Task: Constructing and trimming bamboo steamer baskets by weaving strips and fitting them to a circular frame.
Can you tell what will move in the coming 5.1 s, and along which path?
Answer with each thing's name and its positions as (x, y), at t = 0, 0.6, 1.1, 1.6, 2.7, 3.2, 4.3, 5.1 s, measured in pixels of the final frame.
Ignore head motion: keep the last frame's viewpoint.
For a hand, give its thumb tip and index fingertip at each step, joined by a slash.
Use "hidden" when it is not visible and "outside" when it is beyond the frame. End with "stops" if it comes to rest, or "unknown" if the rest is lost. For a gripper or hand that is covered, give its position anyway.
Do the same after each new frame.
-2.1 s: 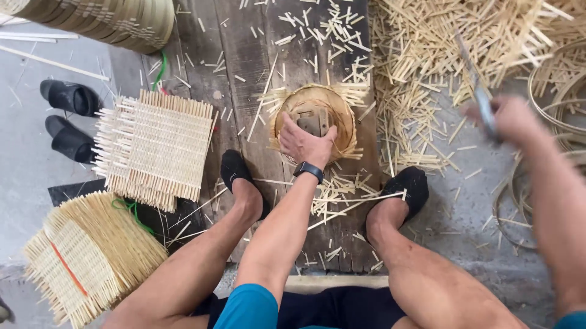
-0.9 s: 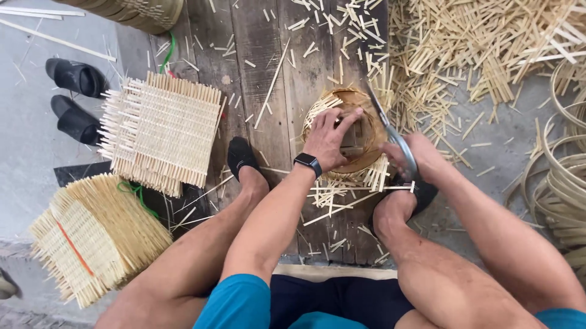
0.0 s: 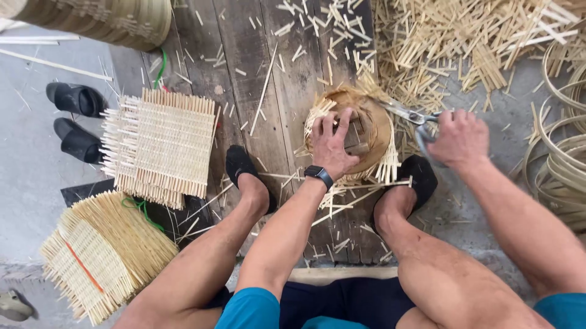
large metal scissors: (417, 120) (415, 107) (410, 103) (414, 109) (412, 106) (417, 114) (416, 108) (451, 73)
left hand: (353, 157)/(352, 108) (339, 155)/(367, 111) (344, 147)/(358, 106) (374, 140)/(348, 105) (353, 155)/(344, 102) (362, 158)/(362, 107) (367, 151)/(356, 106) (349, 166)/(364, 127)
right hand: (423, 131)/(445, 124) (425, 117)/(440, 110) (409, 120)/(432, 106) (411, 120)/(435, 110) (420, 119)/(438, 108) (418, 121)/(436, 100) (420, 122)/(433, 113) (447, 86)/(464, 92)

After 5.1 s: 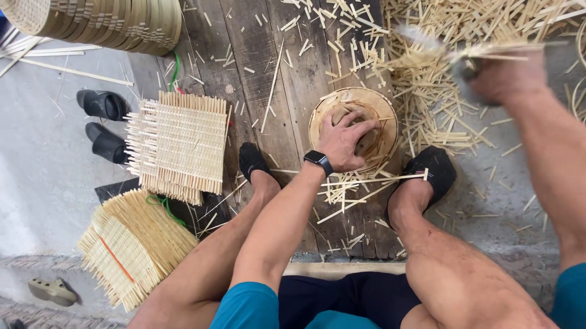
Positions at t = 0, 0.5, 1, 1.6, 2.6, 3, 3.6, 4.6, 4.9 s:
large metal scissors: (458, 62) (490, 84) (500, 99) stops
round wooden mold with handle: (355, 130) (359, 133) (361, 138) (363, 142) (378, 122) (378, 131) (452, 118) hidden hidden
round woven bamboo tray: (353, 130) (359, 132) (362, 136) (363, 142) (362, 114) (362, 110) (324, 119) (29, 25) (31, 19)
left hand: (360, 162)/(373, 122) (339, 97)/(327, 89) (357, 93)/(353, 93) (323, 139)/(320, 141) (352, 158)/(341, 137) (344, 125)/(347, 114) (285, 144)/(294, 138) (75, 25)/(72, 8) (72, 23)/(66, 8)
right hand: (465, 73)/(485, 78) (456, 117)/(473, 106) (395, 124)/(400, 125) (402, 143)/(405, 144) (382, 147)/(396, 125) (374, 154)/(386, 141) (469, 146)/(454, 135) unknown

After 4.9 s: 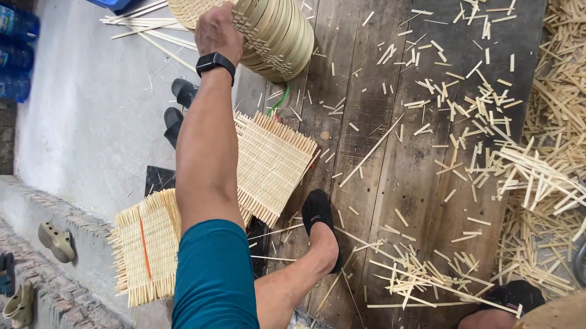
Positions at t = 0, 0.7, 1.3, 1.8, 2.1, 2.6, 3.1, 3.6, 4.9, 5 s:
square woven bamboo mat: (269, 164) (269, 164) (269, 164) (239, 162) (443, 220) (445, 213) (442, 213) (451, 232) stops
thin bamboo hoop: hidden hidden hidden hidden hidden hidden outside outside (481, 238) (471, 234)
left hand: (228, 26)/(231, 13) (328, 105)/(331, 93) (312, 186)/(304, 167) (262, 169)/(260, 159) (392, 260)/(411, 254) (378, 203)/(374, 194) (372, 195)/(354, 178) (348, 182)/(331, 166) (393, 185)/(412, 201) (389, 184)/(402, 203)

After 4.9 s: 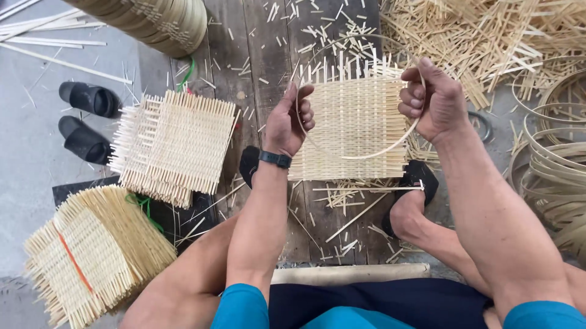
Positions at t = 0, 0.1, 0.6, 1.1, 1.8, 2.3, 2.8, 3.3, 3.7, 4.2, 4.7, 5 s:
large metal scissors: (480, 126) (480, 126) (480, 126) (480, 126) (480, 126) (480, 126) (480, 126) (480, 126) (480, 126) (480, 126) (480, 126) (453, 119)
round wooden mold with handle: hidden hidden hidden hidden hidden hidden hidden hidden hidden hidden (355, 72) (334, 107)
square woven bamboo mat: (350, 124) (350, 124) (350, 124) (350, 124) (350, 124) (350, 124) (350, 105) (351, 96) (345, 121) (343, 120) (374, 50) (343, 97)
thin bamboo hoop: (359, 97) (354, 100) (342, 103) (343, 123) (349, 128) (346, 132) (352, 124) (349, 119) (347, 128) (343, 128) (359, 71) (334, 109)
left hand: (290, 84)/(308, 93) (288, 89)/(303, 100) (285, 87)/(293, 98) (302, 129)/(297, 124) (306, 139)/(300, 137) (305, 140)/(301, 140) (322, 103)/(314, 96) (333, 88)/(334, 86) (335, 85)/(333, 90) (330, 89)/(324, 100) (348, 84)/(343, 69) (332, 144)/(340, 138)
right hand: (422, 61)/(406, 80) (419, 62)/(403, 81) (394, 85)/(388, 94) (379, 117)/(384, 109) (384, 111)/(390, 106) (382, 115)/(389, 109) (332, 154)/(335, 116) (332, 142)/(328, 114) (346, 85)/(345, 87) (349, 84)/(347, 87) (496, 81)/(499, 76) (448, 134)/(454, 131)

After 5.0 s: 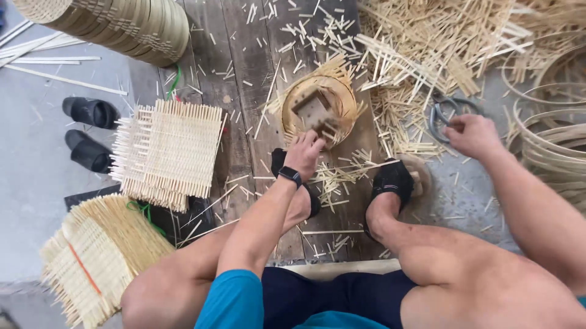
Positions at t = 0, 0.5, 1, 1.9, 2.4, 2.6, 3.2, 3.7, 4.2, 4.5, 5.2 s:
large metal scissors: (449, 113) (452, 123) (460, 88) (396, 128) (415, 103) (376, 116) (396, 139) (403, 124) (403, 118) (398, 118) (393, 114)
round wooden mold with handle: (317, 110) (325, 97) (326, 99) (333, 107) (332, 116) (335, 119) (332, 124) (345, 122) (349, 120) (350, 126) (351, 130)
square woven bamboo mat: (320, 102) (325, 96) (326, 98) (334, 106) (335, 120) (334, 122) (334, 129) (346, 127) (344, 125) (345, 131) (347, 133)
thin bamboo hoop: (317, 111) (325, 98) (326, 101) (333, 109) (333, 118) (335, 121) (332, 124) (345, 122) (347, 120) (348, 126) (350, 130)
left hand: (317, 147)/(323, 141) (343, 118)/(313, 75) (341, 124)/(317, 75) (348, 130)/(322, 86) (349, 135)/(311, 103) (337, 142)/(320, 107) (339, 141)/(327, 102) (365, 130)/(313, 101) (359, 140)/(325, 93) (356, 146)/(331, 93) (344, 156)/(354, 99)
right hand: (442, 130)/(450, 125) (458, 147)/(470, 131) (449, 101)/(459, 97) (382, 122)/(384, 128) (402, 109)/(395, 119) (365, 133)/(377, 144) (377, 139)/(390, 147) (412, 133)/(427, 129) (414, 125)/(427, 121) (411, 121)/(423, 115) (399, 121)/(422, 108)

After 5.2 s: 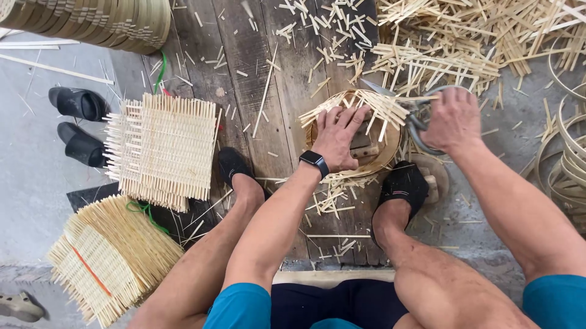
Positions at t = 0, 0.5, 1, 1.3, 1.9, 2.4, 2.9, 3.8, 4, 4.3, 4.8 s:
large metal scissors: (412, 110) (408, 111) (414, 106) (414, 117) (401, 114) (403, 122) (410, 118) (394, 104) (422, 106) (536, 43) (411, 114)
round wooden mold with handle: (361, 137) (352, 131) (351, 132) (351, 133) (352, 136) (348, 131) (349, 132) (348, 139) (343, 139) (338, 132) (351, 137)
square woven bamboo mat: (357, 135) (348, 131) (347, 129) (348, 130) (350, 132) (348, 125) (349, 128) (348, 139) (343, 139) (338, 132) (351, 137)
thin bamboo hoop: (359, 137) (351, 131) (350, 132) (351, 133) (351, 136) (348, 131) (348, 132) (348, 139) (343, 139) (338, 132) (351, 137)
left hand: (353, 165)/(364, 104) (367, 153)/(331, 117) (354, 162)/(333, 112) (352, 163)/(338, 113) (331, 160)/(352, 116) (360, 152)/(326, 105) (353, 159)/(345, 102) (335, 168)/(368, 125) (333, 164)/(364, 128) (359, 141)/(317, 110) (374, 154)/(337, 119)
right hand: (418, 121)/(446, 104) (410, 120)/(441, 102) (416, 122)/(451, 96) (420, 130)/(454, 113) (412, 118)/(434, 97) (411, 120)/(431, 91) (418, 126)/(433, 100) (419, 127)/(429, 101) (435, 109)/(451, 106) (510, 31)/(517, 40) (419, 126)/(440, 117)

